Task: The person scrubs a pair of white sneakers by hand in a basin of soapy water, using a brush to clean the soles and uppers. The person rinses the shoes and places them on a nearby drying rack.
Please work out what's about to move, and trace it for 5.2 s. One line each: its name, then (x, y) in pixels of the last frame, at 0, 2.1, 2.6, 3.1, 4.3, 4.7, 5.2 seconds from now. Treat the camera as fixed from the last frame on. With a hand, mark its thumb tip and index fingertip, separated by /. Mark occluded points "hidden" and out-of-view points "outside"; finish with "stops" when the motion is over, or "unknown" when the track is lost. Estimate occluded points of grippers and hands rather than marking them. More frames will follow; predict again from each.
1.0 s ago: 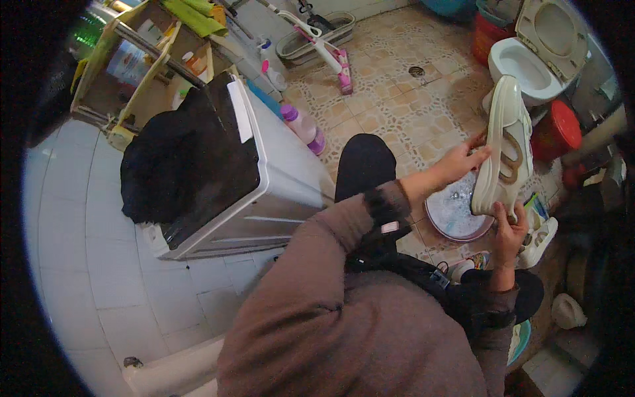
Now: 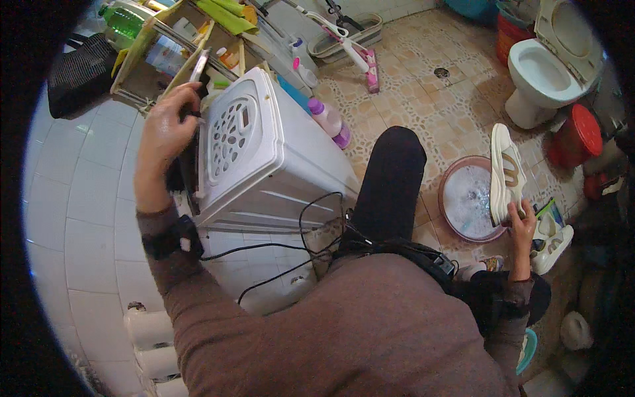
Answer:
white sneaker with tan stripe: (507, 176) (352, 48) (195, 104) (250, 134) hidden hidden hidden
white sneaker with tan stripe: (554, 250) (554, 250) (554, 250) (554, 250) (547, 231) stops
dark translucent spin dryer lid: (189, 149) (115, 160) (115, 160) (115, 160) hidden hidden hidden
left hand: (186, 114)/(188, 105) (272, 8)/(282, 16) (164, 88)/(150, 81) (251, 128)/(246, 127) (274, 49)/(285, 39) (494, 177)/(498, 169) (464, 184)/(467, 178)
right hand: (512, 204)/(518, 198) (446, 125)/(443, 96) (507, 173)/(508, 163) (508, 194)/(509, 186) (552, 213)/(555, 214) (541, 226)/(545, 233) (556, 224)/(567, 233)

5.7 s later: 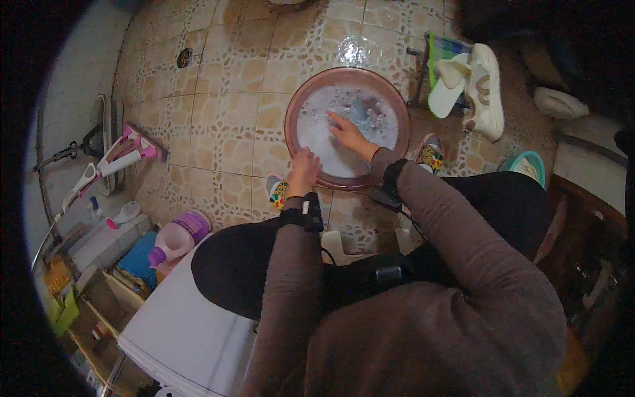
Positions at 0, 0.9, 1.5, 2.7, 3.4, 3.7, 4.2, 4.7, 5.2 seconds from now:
grey striped cloth: hidden (335, 133) (346, 128) (309, 111) (331, 112) (339, 111) (344, 114) (352, 110) (220, 106)
left hand: (306, 145)/(307, 144) (322, 138)/(322, 139) (315, 136)/(316, 137) (297, 87)/(286, 84) (330, 118)/(315, 113) (340, 127)/(333, 122) (315, 123)/(314, 120) (345, 119)/(332, 110) (191, 111)/(195, 105)
right hand: (327, 128)/(328, 114) (345, 119)/(344, 106) (367, 109)/(365, 104) (351, 103)/(333, 101) (350, 95)/(324, 98) (349, 95)/(336, 97) (356, 88)/(343, 101) (381, 88)/(337, 74) (390, 92)/(372, 87)

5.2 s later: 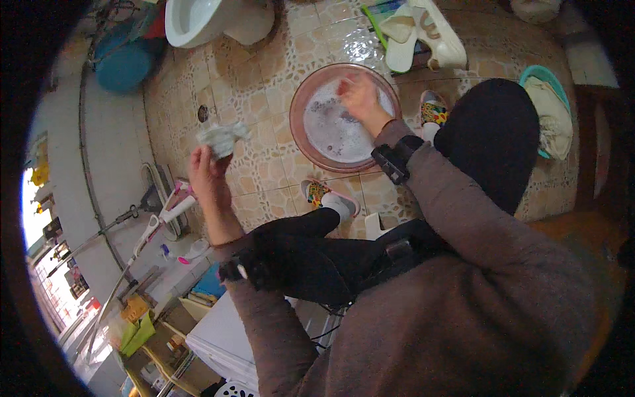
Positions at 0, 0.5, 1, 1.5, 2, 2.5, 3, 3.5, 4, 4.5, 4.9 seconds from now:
white sneaker with tan stripe: (440, 34) (440, 34) (440, 34) (440, 34) (440, 34) (440, 34) (440, 34) (439, 31) outside (392, 53) (375, 95)
grey striped cloth: (222, 138) (192, 182) (205, 150) (269, 138) (307, 99) (293, 135) (325, 146) (327, 137) (273, 195) (276, 211) (310, 204)
left hand: (203, 148)/(205, 144) (170, 204)/(171, 194) (176, 177)/(186, 145) (244, 155)/(261, 123) (286, 140)/(292, 120) (312, 135)/(300, 125) (316, 137)/(316, 143) (315, 140)/(316, 135) (245, 191)/(260, 195) (229, 207)/(238, 210) (284, 181)/(305, 168)
right hand: (362, 73)/(346, 75) (338, 138)/(342, 136) (302, 110)/(304, 110) (261, 103)/(260, 105) (296, 40)/(300, 42) (270, 110)/(272, 103) (341, 60)/(343, 49) (441, 35)/(437, 35) (440, 3)/outside (420, 39)/(383, 43) (399, 87)/(368, 93)

